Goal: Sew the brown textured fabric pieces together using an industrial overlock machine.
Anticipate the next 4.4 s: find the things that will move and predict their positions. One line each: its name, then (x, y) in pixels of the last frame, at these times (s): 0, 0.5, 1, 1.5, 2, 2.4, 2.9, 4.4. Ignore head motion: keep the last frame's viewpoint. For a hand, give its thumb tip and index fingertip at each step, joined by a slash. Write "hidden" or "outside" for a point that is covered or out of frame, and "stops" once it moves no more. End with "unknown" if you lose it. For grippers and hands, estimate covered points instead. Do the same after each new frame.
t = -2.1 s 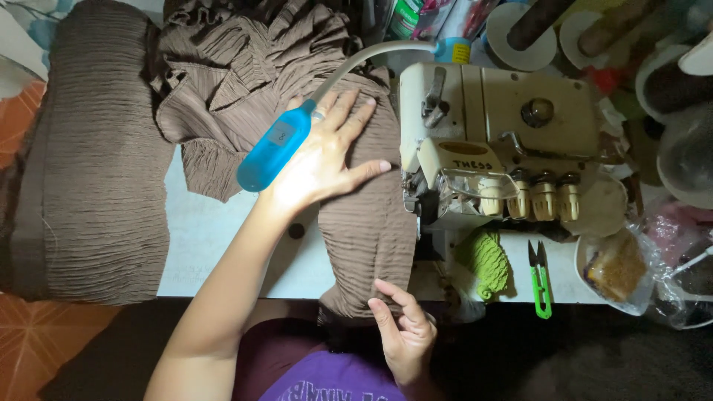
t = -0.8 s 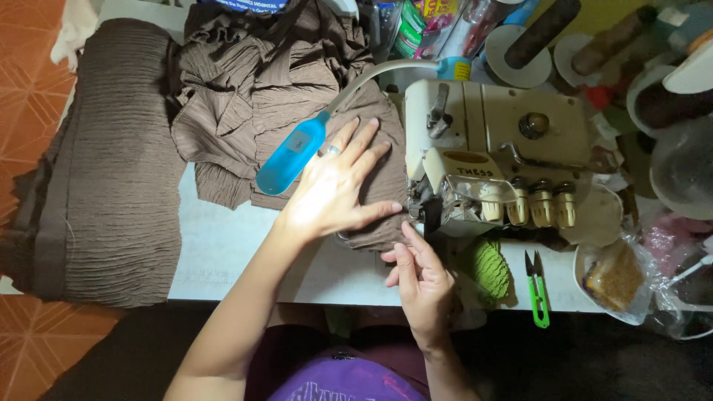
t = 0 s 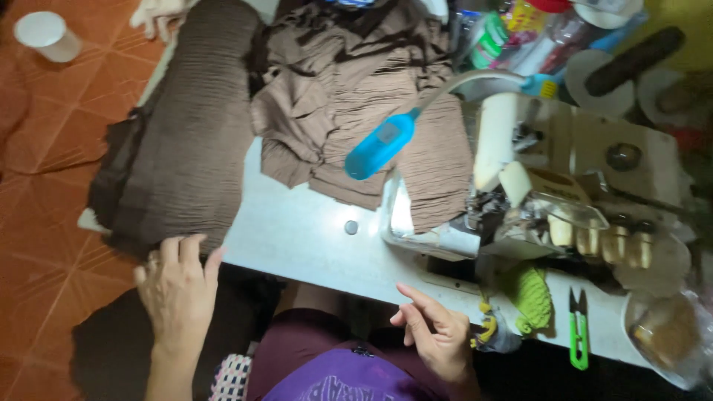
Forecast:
brown textured fabric piece: (198, 128) (246, 168) (428, 266) (437, 266) (439, 274) (434, 250) (435, 219) (426, 166)
green thread snips: (578, 329) (578, 329) (578, 329) (578, 329) (578, 329) (578, 329) (578, 329) (577, 347)
left hand: (221, 252)/(202, 239) (337, 358)/(313, 307) (413, 400)/outside (449, 293)/(465, 253) (455, 266)/(466, 228) (464, 223)/(469, 167) (442, 136)/(433, 101) (452, 168)/(431, 120)
right hand: (406, 307)/(400, 285) (347, 251)/(297, 261) (470, 313)/(447, 230) (429, 301)/(411, 283) (423, 313)/(431, 290) (418, 325)/(469, 297) (416, 323)/(447, 294) (561, 334)/(571, 324)

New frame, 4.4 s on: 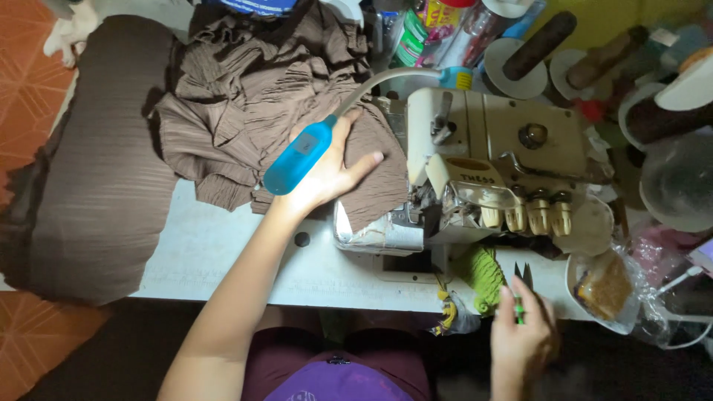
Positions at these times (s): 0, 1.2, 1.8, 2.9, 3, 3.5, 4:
brown textured fabric piece: (356, 156) (368, 174) stops
brown textured fabric piece: (106, 167) (127, 185) (395, 300) (383, 287) (380, 289) (396, 298) (396, 290)
green thread snips: (521, 301) (553, 299) stops
left hand: (381, 154)/(357, 112) (164, 314)/(180, 312) (365, 313)/(374, 299) (402, 242)/(410, 239) (404, 243)/(414, 244) (391, 288)/(416, 256) (401, 276)/(413, 236)
right hand: (506, 292)/(514, 281) (320, 357)/(331, 321) (420, 273)/(406, 257) (396, 309)/(380, 288) (389, 309)/(374, 297) (392, 324)/(381, 300) (381, 331)/(376, 314)

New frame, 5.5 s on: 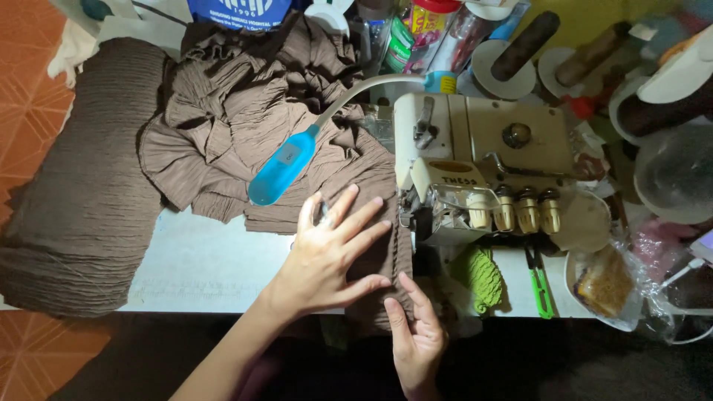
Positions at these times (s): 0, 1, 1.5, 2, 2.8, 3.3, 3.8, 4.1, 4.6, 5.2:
brown textured fabric piece: (362, 206) (360, 165) (418, 180) stops
brown textured fabric piece: (91, 184) (91, 184) (132, 161) (96, 175) (441, 327) (439, 295) (450, 303) (445, 269) (438, 285) (441, 275)
left hand: (390, 281)/(387, 222) (328, 184)/(330, 162) (140, 246)/(125, 248) (174, 244)/(190, 248) outside (460, 302)/(451, 259) (459, 310)/(473, 281) (470, 331)/(471, 284) (460, 297)/(464, 259) (457, 257)/(453, 219)
right hand: (391, 302)/(404, 277) (385, 271)/(395, 235) unknown

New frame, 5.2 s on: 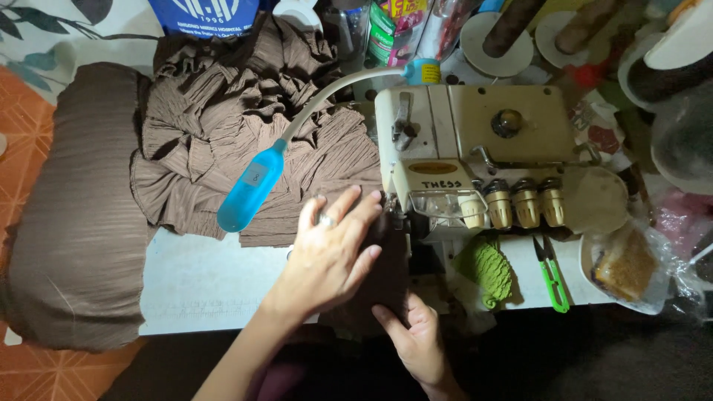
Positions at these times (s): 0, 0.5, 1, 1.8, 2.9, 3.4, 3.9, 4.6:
brown textured fabric piece: (373, 267) (363, 236) (357, 207) (342, 178) (343, 161) stops
brown textured fabric piece: (87, 212) (87, 212) (87, 212) (87, 212) (113, 177) (197, 328) (356, 296) (371, 281)
left hand: (377, 249)/(376, 209) (378, 192)/(362, 134) (384, 270)/(386, 253) (369, 205)/(355, 157) (144, 283)/(118, 291) outside (347, 266)/(341, 263) (398, 226)/(382, 227)
right hand: (376, 308)/(375, 282) (374, 304)/(379, 284) (378, 307)/(414, 269) (381, 264)/(385, 239) (351, 300)/(340, 286) outside (366, 324)/(360, 321) (375, 328)/(371, 326)

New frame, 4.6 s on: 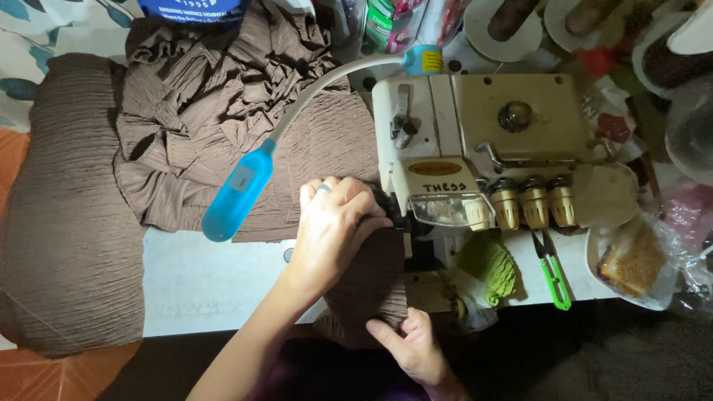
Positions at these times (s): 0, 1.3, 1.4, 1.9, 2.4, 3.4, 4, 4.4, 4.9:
brown textured fabric piece: (365, 273) (363, 224) (358, 210) (348, 187) (339, 174) (348, 148) stops
brown textured fabric piece: (76, 212) (76, 212) (76, 212) (76, 212) (76, 212) (80, 192) (275, 351) (338, 306) (381, 264)
left hand: (391, 218)/(374, 220) (375, 161)/(359, 107) (367, 140)/(346, 89) (391, 281)/(386, 225) (368, 206)/(357, 147) (125, 307)/(119, 313) outside outside (401, 295)/(400, 252)
right hand: (368, 323)/(365, 321) (379, 304)/(394, 273) (377, 306)/(412, 265) (390, 291)/(406, 260) (387, 257)/(388, 227) (349, 304)/(338, 281) (256, 306)/(239, 310) (344, 265)/(337, 224) (383, 313)/(375, 300)

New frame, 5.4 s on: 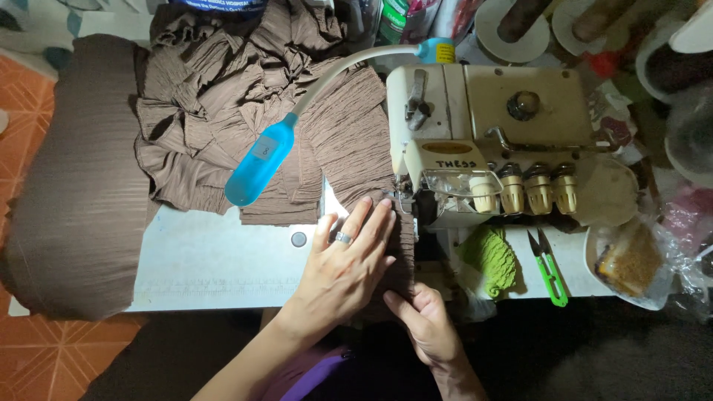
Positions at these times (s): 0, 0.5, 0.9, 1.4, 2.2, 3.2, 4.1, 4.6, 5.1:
brown textured fabric piece: (379, 256) (376, 244) (366, 221) (357, 186) (362, 178) (358, 154) stops
brown textured fabric piece: (80, 180) (80, 180) (80, 180) (80, 180) (80, 180) (76, 197) (338, 296) (385, 252) (380, 259)
left hand: (388, 256)/(393, 214) (389, 225)/(389, 169) (384, 163)/(377, 112) (383, 250)/(390, 229) (387, 186)/(373, 129) (118, 290)/(119, 289) (347, 261)/(349, 264) (400, 192)/(389, 185) (399, 201)/(395, 197)
right hand: (386, 295)/(375, 276) (383, 295)/(385, 276) (380, 298)/(415, 261) (391, 288)/(408, 258) (400, 259)/(403, 235) (360, 302)/(348, 286) (365, 298)/(354, 297) (386, 285)/(375, 287) (383, 294)/(381, 279)

